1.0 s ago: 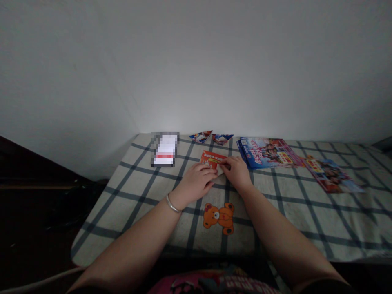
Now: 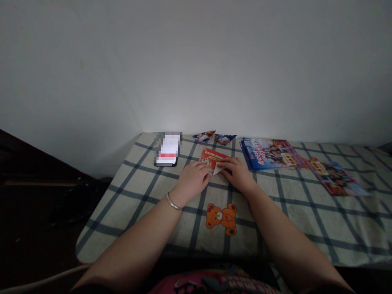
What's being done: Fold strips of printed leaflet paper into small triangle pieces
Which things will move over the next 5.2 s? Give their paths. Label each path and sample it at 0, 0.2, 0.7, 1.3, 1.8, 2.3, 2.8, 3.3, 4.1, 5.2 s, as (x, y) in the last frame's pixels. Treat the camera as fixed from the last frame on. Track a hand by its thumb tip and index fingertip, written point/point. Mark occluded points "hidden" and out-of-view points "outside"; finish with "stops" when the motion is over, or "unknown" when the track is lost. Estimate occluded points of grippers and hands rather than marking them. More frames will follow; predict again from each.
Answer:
left hand: (210, 175)/(214, 172) (211, 178)/(217, 174) (212, 179)/(218, 174) (212, 179)/(216, 176) (212, 180)/(216, 174) (212, 179)/(215, 174) (211, 178)/(216, 171) (216, 183)/(216, 174) stops
right hand: (222, 170)/(217, 165) (223, 169)/(219, 168) (222, 170)/(218, 169) (222, 170)/(217, 167) (222, 167)/(215, 163) (223, 166)/(214, 162) (223, 166)/(214, 161) (223, 167)/(216, 161) (222, 175)/(215, 170) (231, 170)/(225, 166)

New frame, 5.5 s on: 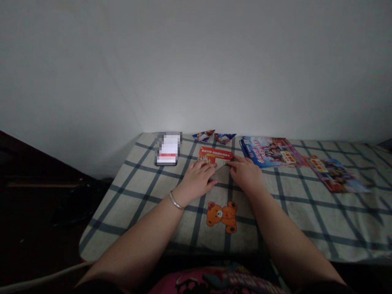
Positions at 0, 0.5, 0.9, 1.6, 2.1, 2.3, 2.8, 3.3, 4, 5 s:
left hand: (216, 183)/(216, 174) (214, 183)/(216, 174) (209, 174)/(212, 171) (210, 175)/(212, 167) (211, 175)/(212, 170) (212, 174)/(211, 174) (205, 164)/(205, 159) (209, 164)/(202, 151) (202, 162)/(198, 149) (211, 177)/(214, 167)
right hand: (233, 167)/(227, 163) (232, 166)/(230, 159) (231, 165)/(230, 165) (224, 174)/(219, 171) (221, 173)/(217, 172) (220, 172)/(216, 171) (225, 166)/(228, 150) (223, 167)/(226, 149) (227, 167)/(226, 156) (230, 166)/(224, 169)

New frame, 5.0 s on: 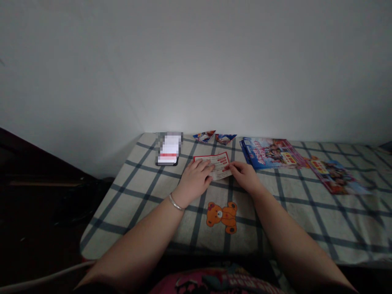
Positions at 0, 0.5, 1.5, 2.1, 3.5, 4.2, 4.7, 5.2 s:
left hand: (211, 177)/(215, 167) (208, 175)/(208, 161) (213, 184)/(215, 166) (216, 179)/(214, 163) (213, 175)/(214, 166) (216, 178)/(216, 167) (209, 173)/(211, 172) (209, 174)/(209, 177)
right hand: (230, 167)/(225, 169) (226, 172)/(221, 168) (223, 174)/(219, 175) (220, 169)/(218, 169) (220, 170)/(216, 165) (219, 170)/(217, 165) (222, 168)/(219, 163) (221, 164)/(223, 166)

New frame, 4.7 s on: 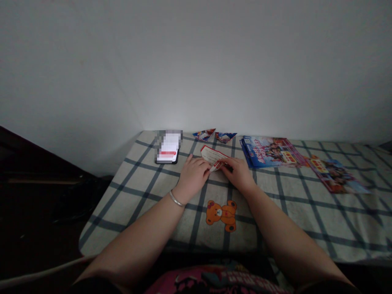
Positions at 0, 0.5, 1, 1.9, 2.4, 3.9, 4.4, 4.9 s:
left hand: (209, 172)/(211, 170) (208, 172)/(208, 175) (216, 184)/(216, 177) (214, 179)/(218, 177) (215, 180)/(221, 175) (210, 180)/(215, 171) stops
right hand: (222, 167)/(219, 162) (221, 163)/(223, 165) (225, 162)/(227, 164) (224, 162)/(226, 164) (224, 161)/(226, 163) (219, 174)/(216, 171) (221, 172)/(216, 169) (229, 164)/(227, 161)

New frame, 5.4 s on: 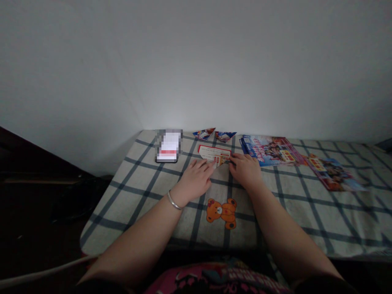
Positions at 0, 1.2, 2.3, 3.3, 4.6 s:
left hand: (208, 178)/(215, 169) (206, 169)/(210, 164) (211, 167)/(211, 169) (203, 161)/(204, 162) (209, 169)/(213, 170)
right hand: (231, 163)/(229, 159) (218, 167)/(216, 166) (217, 167)/(215, 167) (231, 163)/(228, 163) (217, 170)/(215, 170)

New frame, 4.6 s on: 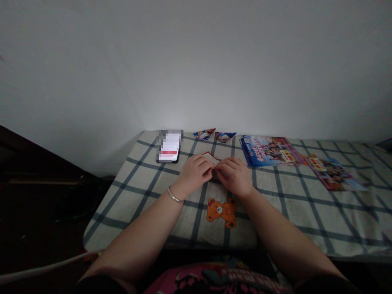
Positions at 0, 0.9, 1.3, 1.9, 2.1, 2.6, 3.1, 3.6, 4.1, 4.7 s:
red and white folded leaflet paper: (211, 161) (216, 158) (214, 160) (213, 160) (212, 161) (213, 180) (212, 177) (215, 171) stops
left hand: (209, 169)/(213, 170) (200, 163)/(202, 164) (202, 166)/(204, 167) (205, 161)/(206, 161) (204, 161)/(205, 161) (201, 165)/(206, 166) (208, 167)/(209, 160) (205, 166)/(208, 157) (207, 171)/(211, 164) (207, 175)/(212, 167)
right hand: (217, 170)/(215, 170) (226, 165)/(224, 166) (223, 167)/(221, 167) (220, 169)/(217, 169) (216, 173)/(213, 171) (221, 167)/(217, 160) (224, 166)/(221, 163) (225, 166)/(224, 165) (225, 166)/(225, 165) (215, 183)/(213, 168)

